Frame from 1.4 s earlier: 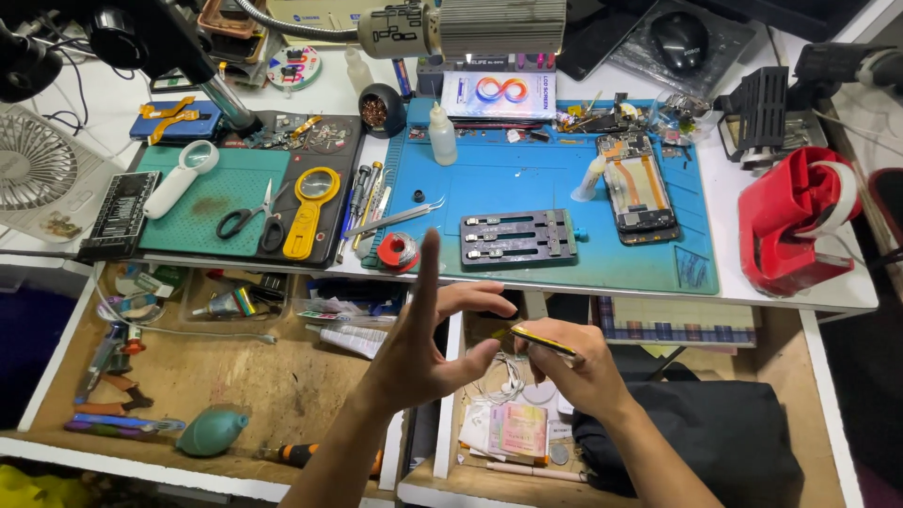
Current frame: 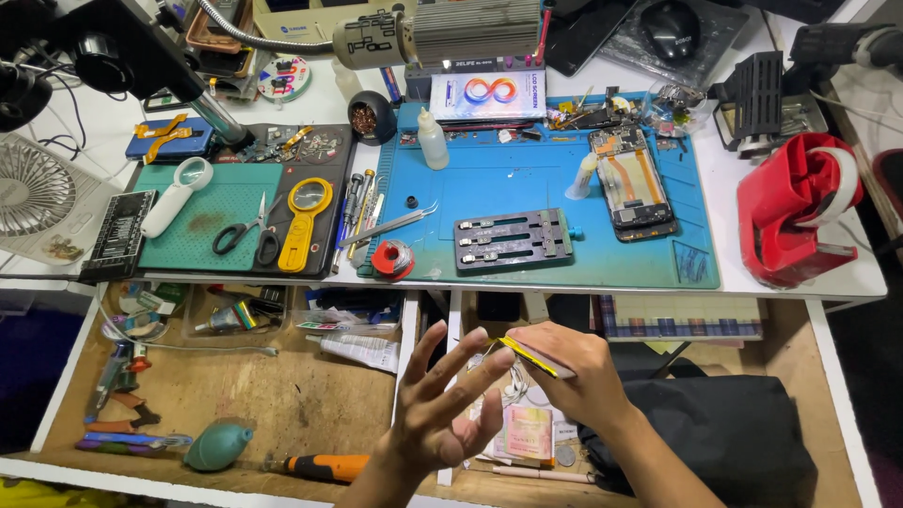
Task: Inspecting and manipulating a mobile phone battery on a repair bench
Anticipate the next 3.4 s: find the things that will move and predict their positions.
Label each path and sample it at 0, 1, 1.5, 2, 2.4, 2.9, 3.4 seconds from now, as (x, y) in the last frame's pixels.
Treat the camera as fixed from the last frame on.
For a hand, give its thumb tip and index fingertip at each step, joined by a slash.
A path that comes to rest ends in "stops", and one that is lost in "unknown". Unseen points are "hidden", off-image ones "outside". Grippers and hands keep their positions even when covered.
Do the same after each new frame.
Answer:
silver phone battery with yellow edge: (538, 357) (537, 355) (526, 378) (513, 396) (513, 396) (526, 355) (547, 307)
left hand: (489, 386)/(506, 364) (494, 386)/(467, 419) (459, 378)/(453, 340) (473, 392)/(519, 316) (477, 366)/(544, 313) (493, 347)/(477, 303) (456, 352)/(412, 292)
right hand: (520, 359)/(510, 337) (520, 357)/(511, 333) (517, 368)/(506, 337) (510, 377)/(495, 350) (511, 372)/(495, 352) (510, 364)/(500, 361) (554, 311)/(522, 312)

